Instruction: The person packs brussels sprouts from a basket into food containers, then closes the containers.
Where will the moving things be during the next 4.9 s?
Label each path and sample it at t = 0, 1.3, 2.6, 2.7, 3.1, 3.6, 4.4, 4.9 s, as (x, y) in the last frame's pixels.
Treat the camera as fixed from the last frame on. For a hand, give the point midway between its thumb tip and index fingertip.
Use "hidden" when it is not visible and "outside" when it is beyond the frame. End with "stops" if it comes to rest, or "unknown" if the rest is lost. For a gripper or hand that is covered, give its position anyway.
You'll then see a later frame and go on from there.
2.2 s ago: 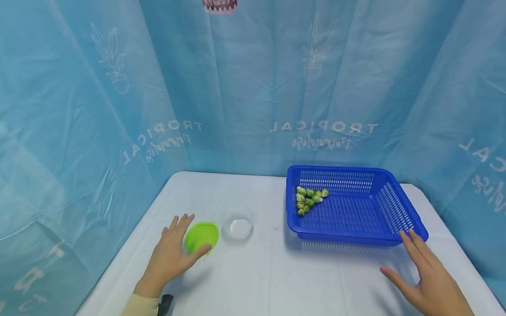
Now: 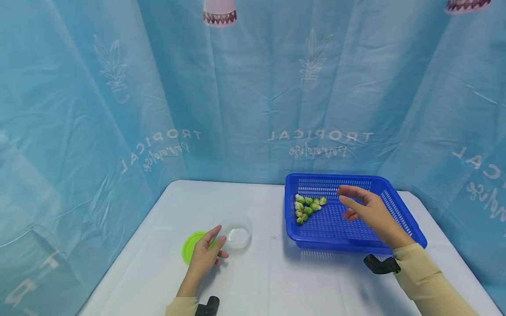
green brussels sprout: (315, 206) (315, 206) (315, 205) (314, 205) (314, 205) (314, 205) (313, 202) (310, 197)
right hand: (333, 193) (316, 182) (308, 200) (308, 201) (308, 202) (309, 202) (308, 198) (305, 193)

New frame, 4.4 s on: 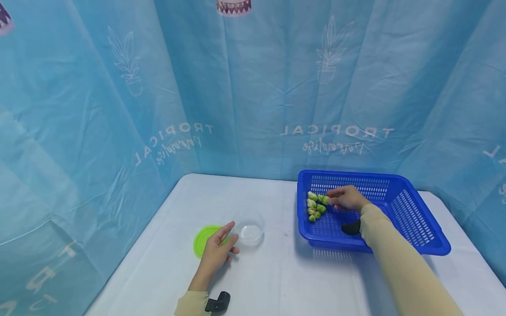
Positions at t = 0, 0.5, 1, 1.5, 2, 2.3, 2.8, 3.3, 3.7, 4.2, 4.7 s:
green brussels sprout: (327, 200) (324, 195) (320, 193) (315, 189) (311, 187) (306, 187) (297, 189) (278, 190) (266, 197) (256, 210) (255, 222)
right hand: (321, 196) (319, 191) (314, 189) (311, 186) (309, 183) (304, 183) (295, 185) (276, 187) (263, 194) (252, 206) (251, 218)

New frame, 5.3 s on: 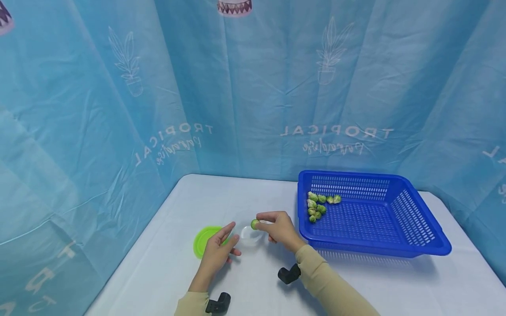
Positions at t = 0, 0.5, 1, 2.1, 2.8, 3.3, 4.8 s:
right hand: (250, 220) (252, 219) (248, 217) (278, 191) (297, 184) (308, 182) (311, 200)

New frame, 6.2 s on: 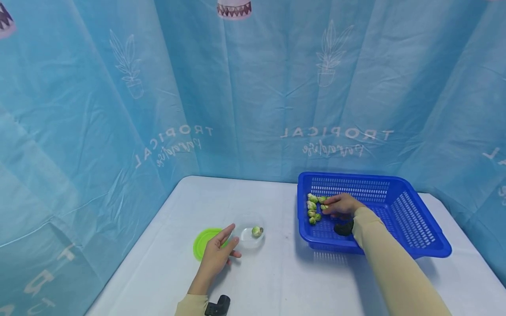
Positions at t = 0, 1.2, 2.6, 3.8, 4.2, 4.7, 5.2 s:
green brussels sprout: (325, 208) (320, 200) (311, 194) (296, 191) (286, 192) (273, 197) (264, 204)
right hand: (317, 208) (313, 198) (304, 194) (289, 191) (279, 193) (267, 197) (257, 203)

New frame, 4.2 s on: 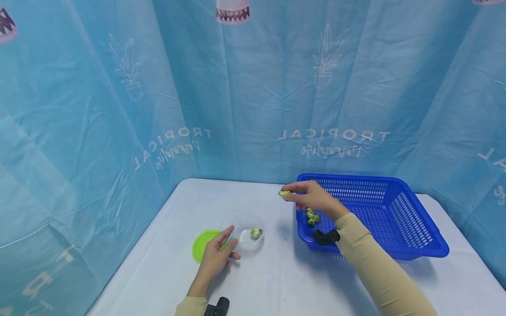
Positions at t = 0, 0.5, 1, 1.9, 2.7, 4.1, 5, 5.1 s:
green brussels sprout: (285, 193) (272, 198) (262, 205) (250, 219) (253, 229) (245, 236) stops
right hand: (278, 194) (266, 198) (255, 204) (243, 219) (245, 228) (245, 228) (256, 211) (260, 207)

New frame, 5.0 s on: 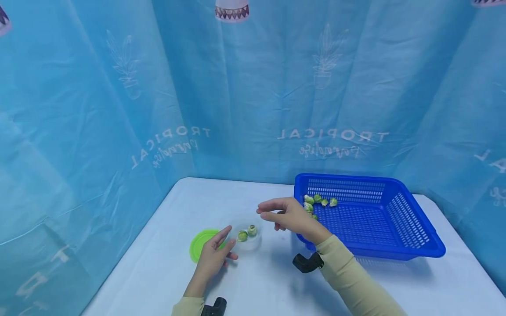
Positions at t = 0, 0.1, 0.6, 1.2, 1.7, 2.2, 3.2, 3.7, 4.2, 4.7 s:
right hand: (254, 211) (258, 207) (278, 192) (287, 189) (293, 190) (294, 190) (297, 191) (303, 198) (306, 205) (303, 205)

